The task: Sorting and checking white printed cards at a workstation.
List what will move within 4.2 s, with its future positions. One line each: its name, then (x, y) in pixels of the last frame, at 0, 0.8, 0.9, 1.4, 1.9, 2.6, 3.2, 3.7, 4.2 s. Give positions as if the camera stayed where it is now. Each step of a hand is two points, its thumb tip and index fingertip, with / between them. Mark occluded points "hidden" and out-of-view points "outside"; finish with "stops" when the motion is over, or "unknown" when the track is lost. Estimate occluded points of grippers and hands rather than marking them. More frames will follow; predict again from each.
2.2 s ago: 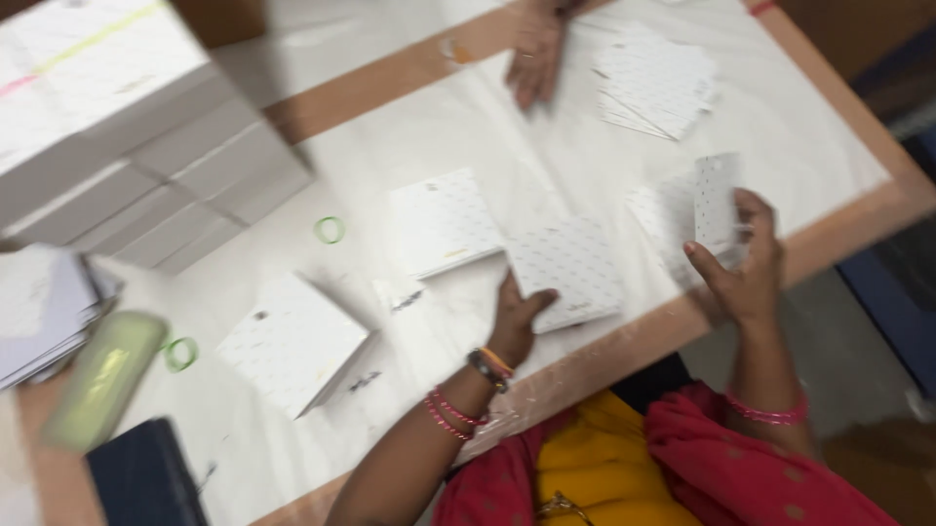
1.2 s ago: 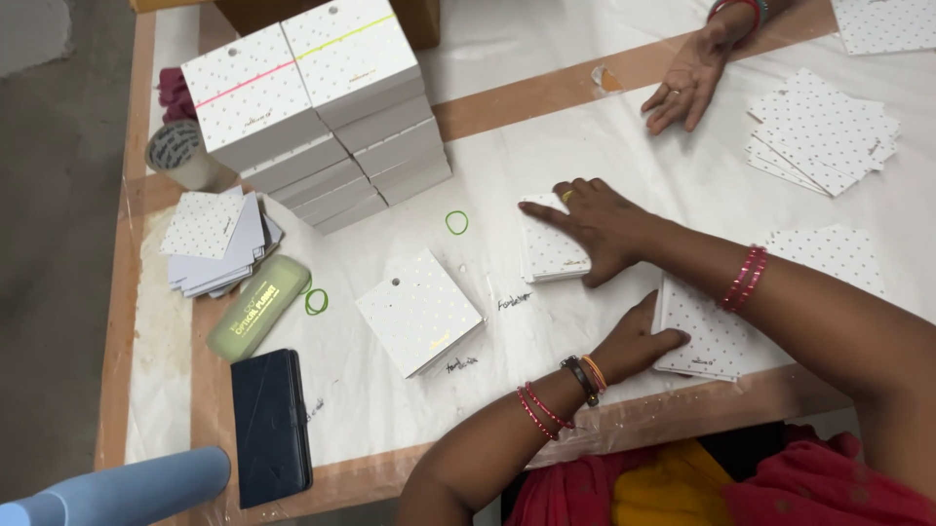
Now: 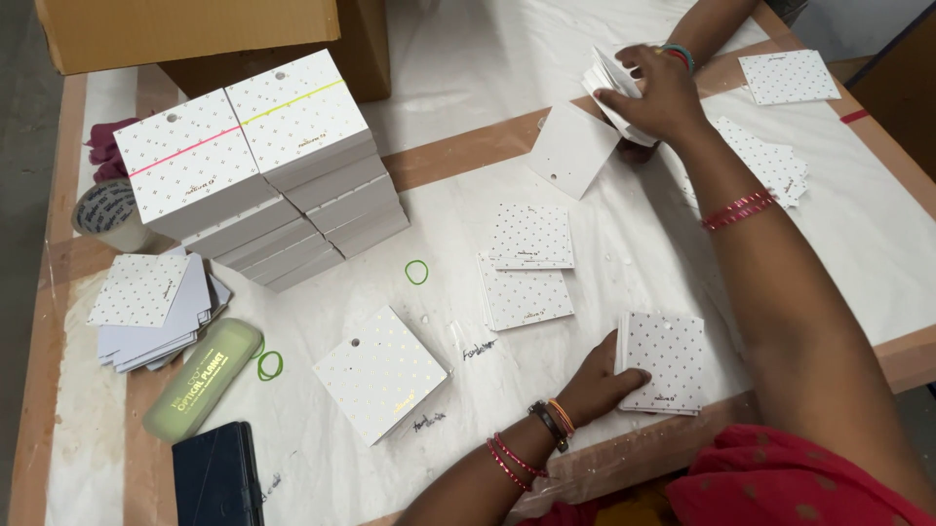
stack of white dotted cards: (661, 362) (663, 356) (664, 355) (658, 355) (654, 356) (654, 355) (643, 354) (635, 332) (638, 326)
small bunch of gold-dotted white cards: (531, 237) (535, 233) (533, 225) (524, 214) (507, 261) stops
left hand: (643, 377)/(643, 337) (644, 370)/(644, 325) (647, 371)/(644, 325) (642, 370)/(642, 324) (634, 367)/(635, 323) (634, 369)/(632, 325) (626, 367)/(629, 328) (623, 351)/(616, 309) (624, 350)/(616, 304)
right hand: (600, 102)/(623, 62) (572, 255)/(573, 227) (580, 261)/(581, 246) (566, 232)/(537, 210) (727, 168)/(721, 149) (731, 153)/(663, 173) (688, 239)/(671, 222) (620, 391)/(694, 305) (624, 384)/(692, 297)

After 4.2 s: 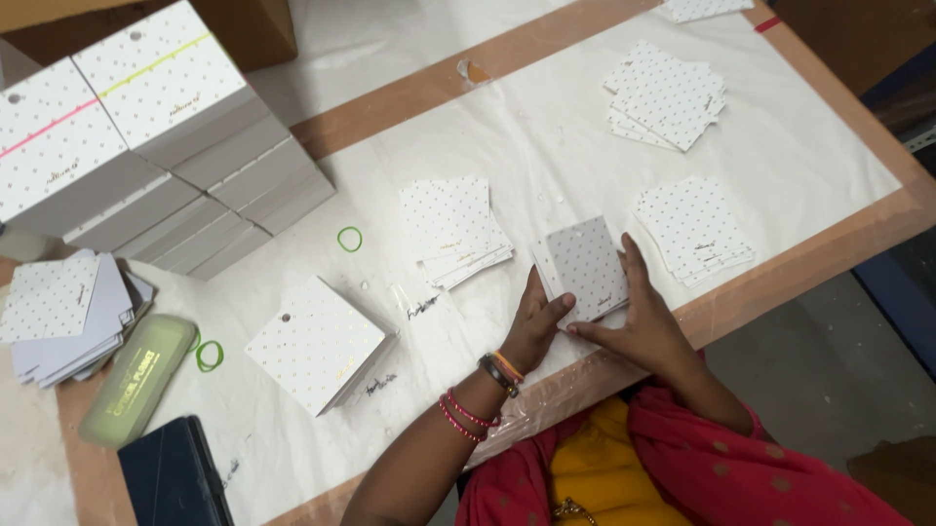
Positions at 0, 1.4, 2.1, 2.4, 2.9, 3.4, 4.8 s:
white dotted card: hidden hidden (585, 269) (671, 244) (683, 224) hidden hidden
left hand: (569, 297)/(560, 252) (542, 284)/(547, 254) (572, 297)/(558, 254) (565, 290)/(555, 259) (542, 288)/(544, 252) (567, 300)/(562, 255) (562, 286)/(555, 252)
right hand: (574, 330)/(632, 235) (663, 278)/(720, 215) (581, 330)/(622, 238) (721, 279)/(660, 242) (667, 271)/(719, 207) (574, 329)/(625, 236) (609, 308)/(651, 234)

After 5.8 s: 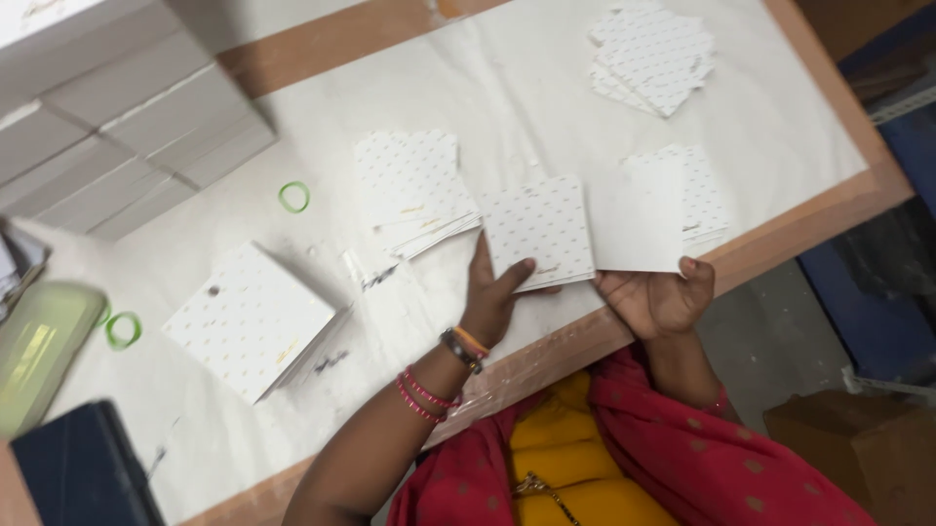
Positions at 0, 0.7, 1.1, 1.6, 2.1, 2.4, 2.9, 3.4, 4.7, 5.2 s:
stack of white dotted cards: (538, 234) (539, 234) (555, 233) (556, 232) (551, 240) (523, 264) (517, 277) (541, 285) (510, 296) (531, 301)
white dotted card: (638, 216) (674, 189) hidden hidden hidden hidden hidden hidden hidden hidden
white dotted card: hidden hidden hidden (568, 230) (611, 235) (668, 226) (672, 195) hidden hidden hidden
white dotted card: hidden hidden hidden hidden hidden hidden hidden hidden (693, 200) (675, 215)
left hand: (537, 263)/(518, 217) (526, 258)/(512, 216) (516, 256)/(528, 218) (553, 280)/(535, 218) (563, 278)/(528, 224) (518, 300)/(492, 255) (506, 310)/(485, 267) (512, 321)/(508, 276) (503, 325)/(490, 288) (512, 325)/(503, 280)
right hand: (673, 269)/(627, 218) (648, 238)/(707, 180) (535, 305)/(603, 205) (552, 294)/(608, 204) (635, 285)/(609, 230) (739, 260)/(654, 213) (606, 269)/(650, 207) (537, 351)/(574, 250) (649, 258)/(685, 204) (537, 366)/(563, 259)

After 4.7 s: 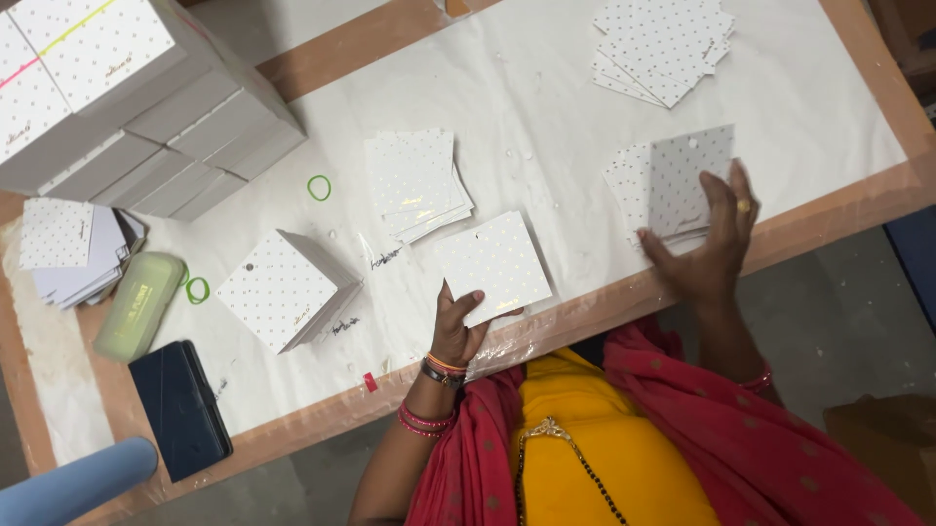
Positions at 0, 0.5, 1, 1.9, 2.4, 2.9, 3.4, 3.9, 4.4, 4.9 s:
stack of white dotted cards: (493, 267) (510, 274) (522, 270) (495, 268) (526, 269) (515, 271) (509, 265) (489, 261) (491, 256) (522, 260)
white dotted card: (689, 181) (668, 196) (668, 196) hidden hidden hidden hidden hidden hidden hidden
white dotted card: hidden hidden hidden (699, 175) (663, 195) (663, 195) hidden hidden hidden hidden
white dotted card: hidden hidden hidden hidden hidden (537, 266) (575, 255) (589, 241) (653, 228) (682, 198)
left hand: (479, 293)/(478, 257) (482, 294)/(493, 251) (486, 294)/(501, 248) (484, 298)/(476, 263) (516, 306)/(503, 254) (535, 314)/(507, 245) (492, 296)/(491, 250) (492, 312)/(490, 293) (491, 299)/(494, 282) (513, 303)/(510, 278)
right hand: (644, 240)/(693, 183) (508, 335)/(545, 235) (520, 331)/(553, 231) (666, 228)/(703, 171) (532, 320)/(554, 231) (546, 331)/(563, 228) (612, 299)/(570, 257) (660, 275)/(615, 270) (669, 255)/(666, 245) (538, 319)/(574, 231)

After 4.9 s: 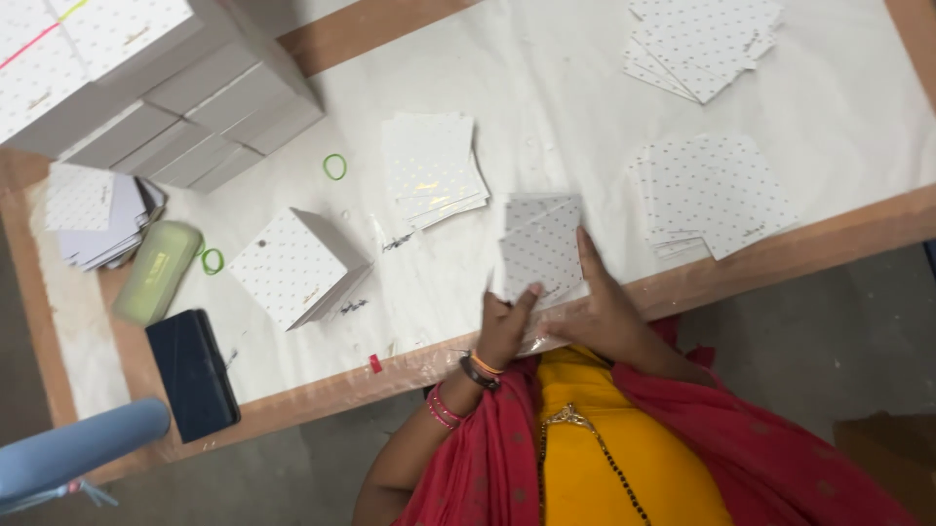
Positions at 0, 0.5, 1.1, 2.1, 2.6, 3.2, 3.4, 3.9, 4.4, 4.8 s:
stack of white dotted cards: (541, 248) (521, 252) (526, 250) (530, 261) (533, 280) (538, 281) (543, 282) (529, 240) (507, 206) (528, 282)
white dotted card: hidden (627, 230) (690, 178) (680, 175) hidden hidden hidden hidden hidden hidden
white dotted card: hidden hidden hidden hidden hidden hidden hidden (564, 278) (592, 266) (597, 236)
left hand: (529, 291)/(528, 266) (503, 278)/(513, 247) (506, 280)/(511, 248) (510, 287)/(510, 254) (546, 350)/(510, 270) (584, 363)/(516, 264) (586, 365)/(518, 259) (537, 297)/(513, 250) (504, 226)/(493, 219) (526, 305)/(504, 264)
right hand: (554, 311)/(598, 222) (649, 293)/(599, 236) (679, 223)/(677, 234) (625, 270)/(709, 182) (533, 326)/(551, 227) (545, 329)/(562, 227) (549, 330)/(567, 224) (587, 325)/(551, 247) (623, 300)/(570, 254) (607, 280)/(579, 222)

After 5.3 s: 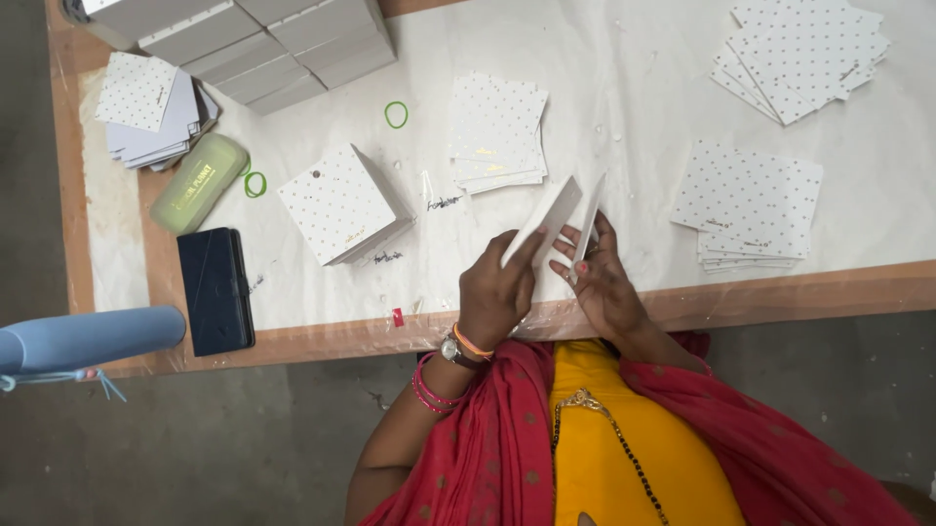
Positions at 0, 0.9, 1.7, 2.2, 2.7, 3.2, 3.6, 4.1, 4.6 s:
stack of white dotted cards: (543, 224) (539, 223) (510, 233) (520, 228) (516, 230) (525, 235) (568, 255) (539, 266) (530, 266)
loose pile of white dotted cards: (749, 205) (749, 205) (749, 205) (760, 194) (744, 172) (721, 178) (719, 189) stops
white dotted card: (588, 231) hidden (646, 219) (741, 180) hidden hidden hidden hidden hidden
white dotted card: hidden hidden hidden hidden hidden hidden hidden (574, 273) (671, 247)
left hand: (528, 264)/(532, 227) (553, 275)/(532, 237) (496, 258)/(464, 210) (496, 255)/(487, 222) (495, 256)/(487, 223) (504, 261)/(485, 223) (561, 302)/(539, 243) (570, 311)/(531, 231) (502, 327)/(500, 304)
right hand: (580, 265)/(591, 207) (548, 290)/(566, 224) (690, 252)/(688, 252) (691, 244)/(732, 214) (687, 200)/(817, 133) (663, 221)/(778, 164) (553, 294)/(601, 211) (571, 283)/(579, 225) (743, 230)/(657, 211)

